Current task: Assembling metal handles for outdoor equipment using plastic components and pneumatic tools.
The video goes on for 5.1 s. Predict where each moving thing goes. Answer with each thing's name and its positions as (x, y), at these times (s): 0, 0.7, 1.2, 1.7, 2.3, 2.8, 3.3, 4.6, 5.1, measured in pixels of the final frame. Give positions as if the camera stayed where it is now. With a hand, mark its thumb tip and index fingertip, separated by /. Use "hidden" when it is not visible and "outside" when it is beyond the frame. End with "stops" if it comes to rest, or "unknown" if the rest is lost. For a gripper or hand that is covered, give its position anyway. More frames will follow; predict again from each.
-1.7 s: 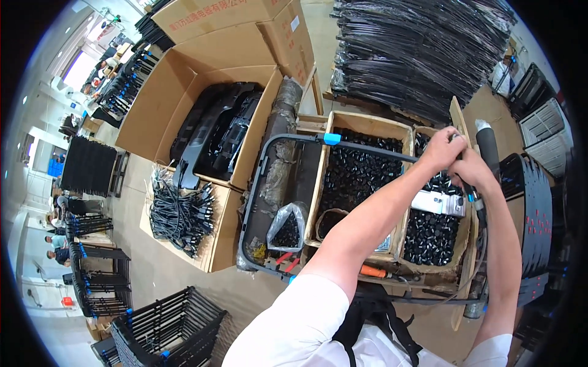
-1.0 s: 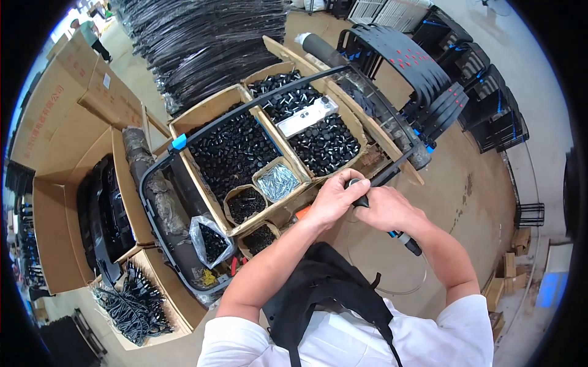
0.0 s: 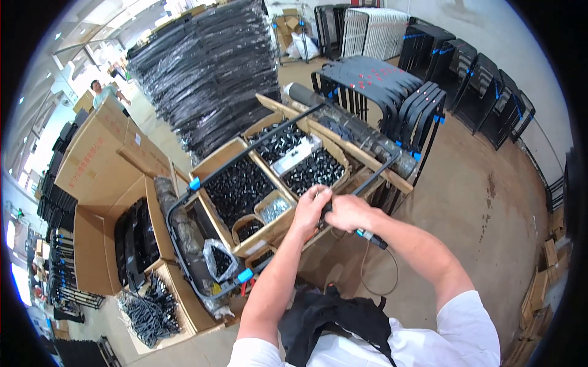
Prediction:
pneumatic drill with air hose: (331, 211) (325, 209) (327, 211) (329, 214) (329, 214) (339, 216) (289, 213) (219, 222) (215, 219)
left hand: (327, 193)/(329, 194) (321, 194)/(323, 195) (320, 196)/(321, 198) (325, 202)/(324, 202) (327, 201)/(326, 201) (339, 199)/(339, 203) (265, 201)/(274, 209) (212, 211)/(218, 222) (211, 211)/(212, 222)
right hand: (331, 216)/(339, 221) (331, 217)/(342, 219) (334, 218)/(346, 217) (337, 224)/(349, 226) (338, 224)/(340, 221) (339, 229)/(343, 226) (301, 225)/(299, 207) (229, 227)/(219, 210) (226, 226)/(217, 207)

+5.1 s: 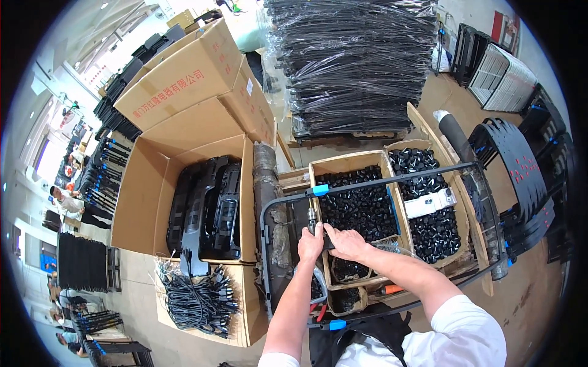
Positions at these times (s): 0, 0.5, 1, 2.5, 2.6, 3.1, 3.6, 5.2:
pneumatic drill with air hose: (320, 235) (318, 232) (323, 229) (329, 235) (328, 234) (327, 233) (332, 230) (355, 334)
left hand: (319, 224)/(310, 231) (321, 220)/(306, 228) (323, 219)/(312, 228) (333, 224)/(317, 235) (332, 224)/(315, 234) (332, 221)/(315, 230) (336, 219)/(320, 228) (362, 333)/(353, 329)
right hand: (331, 252)/(329, 225) (329, 250)/(327, 222) (334, 248)/(328, 233) (341, 252)/(341, 231) (340, 252)/(340, 229) (340, 249)/(339, 224) (342, 248)/(336, 229) (368, 349)/(365, 335)

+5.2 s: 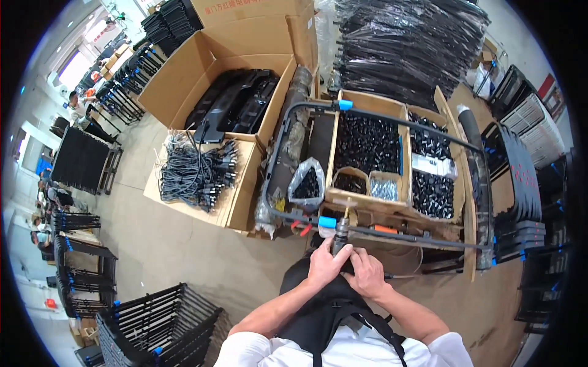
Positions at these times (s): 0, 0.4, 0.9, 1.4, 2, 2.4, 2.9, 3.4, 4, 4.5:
pneumatic drill with air hose: (341, 248) (311, 273) (312, 265) (312, 262) (313, 257) (310, 261) (307, 264) (317, 267) (321, 265) (322, 262)
left hand: (349, 245)/(339, 244) (314, 264)/(313, 271) (313, 256)/(311, 263) (314, 253)/(310, 259) (315, 248)/(309, 251) (314, 252)/(309, 257) (313, 255)/(311, 262) (324, 260)/(321, 267) (327, 255)/(321, 260) (329, 252)/(321, 255)
right hand: (348, 274)/(351, 250) (322, 295)/(323, 272) (316, 288)/(322, 265) (315, 285)/(322, 261) (315, 280)/(318, 263) (314, 282)/(317, 270) (314, 288)/(317, 271) (320, 291)/(328, 272) (324, 287)/(333, 265) (324, 283)/(330, 267)

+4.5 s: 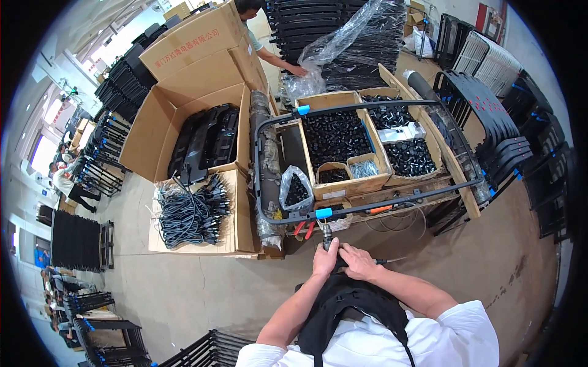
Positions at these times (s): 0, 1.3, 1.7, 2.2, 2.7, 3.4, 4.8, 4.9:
black metal handle frame with blue clips: (366, 154) (366, 154) (366, 154) (366, 154) (366, 154) (366, 154) (396, 159) (396, 158)
pneumatic drill with air hose: (334, 253) (385, 251) (431, 210) (432, 195) (446, 168) stops
black threaded plastic foot: hidden hidden hidden (403, 160) (408, 130) (431, 100) (437, 101) (436, 99)
black threaded plastic foot: hidden hidden hidden hidden hidden (418, 154) (480, 175) (479, 175)
left hand: (335, 240)/(329, 246) (377, 252)/(373, 250) (410, 182)/(410, 182) (405, 164)/(399, 158) (405, 128)/(404, 128) (430, 102)/(427, 100) (434, 104)/(435, 102) (434, 103)/(435, 101)
right hand: (342, 269)/(341, 253) (385, 269)/(393, 254) (432, 223)/(439, 213) (434, 213)/(436, 205) (407, 162)/(407, 162) (412, 161)/(411, 165) (476, 190)/(478, 185) (476, 189)/(478, 186)

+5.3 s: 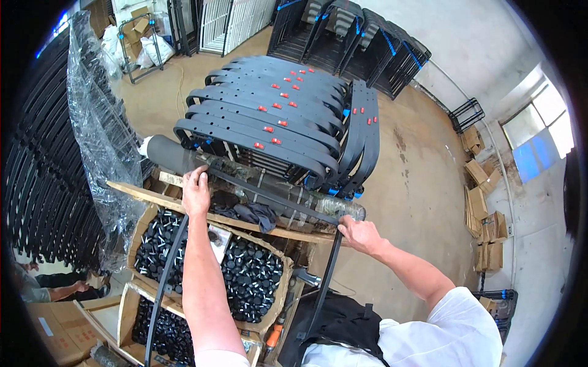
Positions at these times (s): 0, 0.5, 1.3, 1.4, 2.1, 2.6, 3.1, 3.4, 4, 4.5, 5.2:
black metal handle frame with blue clips: (234, 294) (234, 291) (236, 291) (235, 291) (226, 294) (229, 294) (228, 300) (222, 314) (223, 315) (215, 309) (226, 319)
left hand: (204, 174)/(204, 168) (204, 175)/(201, 168) (204, 174)/(203, 166) (204, 174)/(203, 165) (218, 172)/(192, 163) (204, 172)/(177, 165) (162, 223)/(150, 219) (243, 310)/(241, 307) (213, 278)/(209, 275) (194, 236)/(186, 235) (232, 309)/(222, 303)
right hand: (342, 230)/(347, 223) (343, 230)/(352, 223) (360, 234)/(359, 231) (360, 234)/(359, 231) (342, 231)/(357, 233) (342, 231)/(357, 232) (336, 230)/(350, 228) (225, 188)/(212, 183) (213, 171)/(212, 167) (218, 227)/(218, 224) (200, 228)/(197, 225)

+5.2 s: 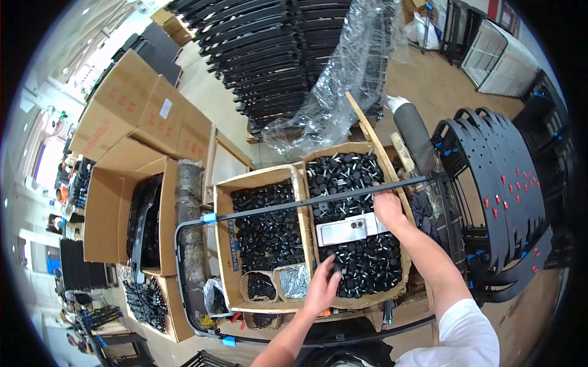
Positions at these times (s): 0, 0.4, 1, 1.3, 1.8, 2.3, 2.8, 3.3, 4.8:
black metal handle frame with blue clips: (312, 268) (304, 278) (289, 284) (292, 284) (302, 280) (293, 281) (290, 286) (283, 286) (291, 282)
black threaded plastic foot: (334, 268) (330, 313) (279, 335) (286, 338) (316, 347) (323, 345) hidden hidden hidden
black threaded plastic foot: hidden (322, 206) (297, 187) (297, 186) (291, 171) (292, 171) (292, 178) hidden hidden
left hand: (337, 272)/(335, 259) (329, 317)/(330, 304) (282, 340)/(282, 328) (288, 344)/(287, 332) (317, 352)/(319, 341) (324, 354)/(331, 345) (325, 349)/(327, 340) (332, 345)/(334, 339) (332, 342)/(333, 334)
right hand: (377, 198)/(377, 194) (328, 215)/(322, 204) (297, 195)/(305, 188) (299, 196)/(308, 191) (291, 186)/(291, 178) (296, 193)/(296, 181) (296, 192)/(299, 178) (294, 189)/(309, 180) (314, 188)/(314, 182)

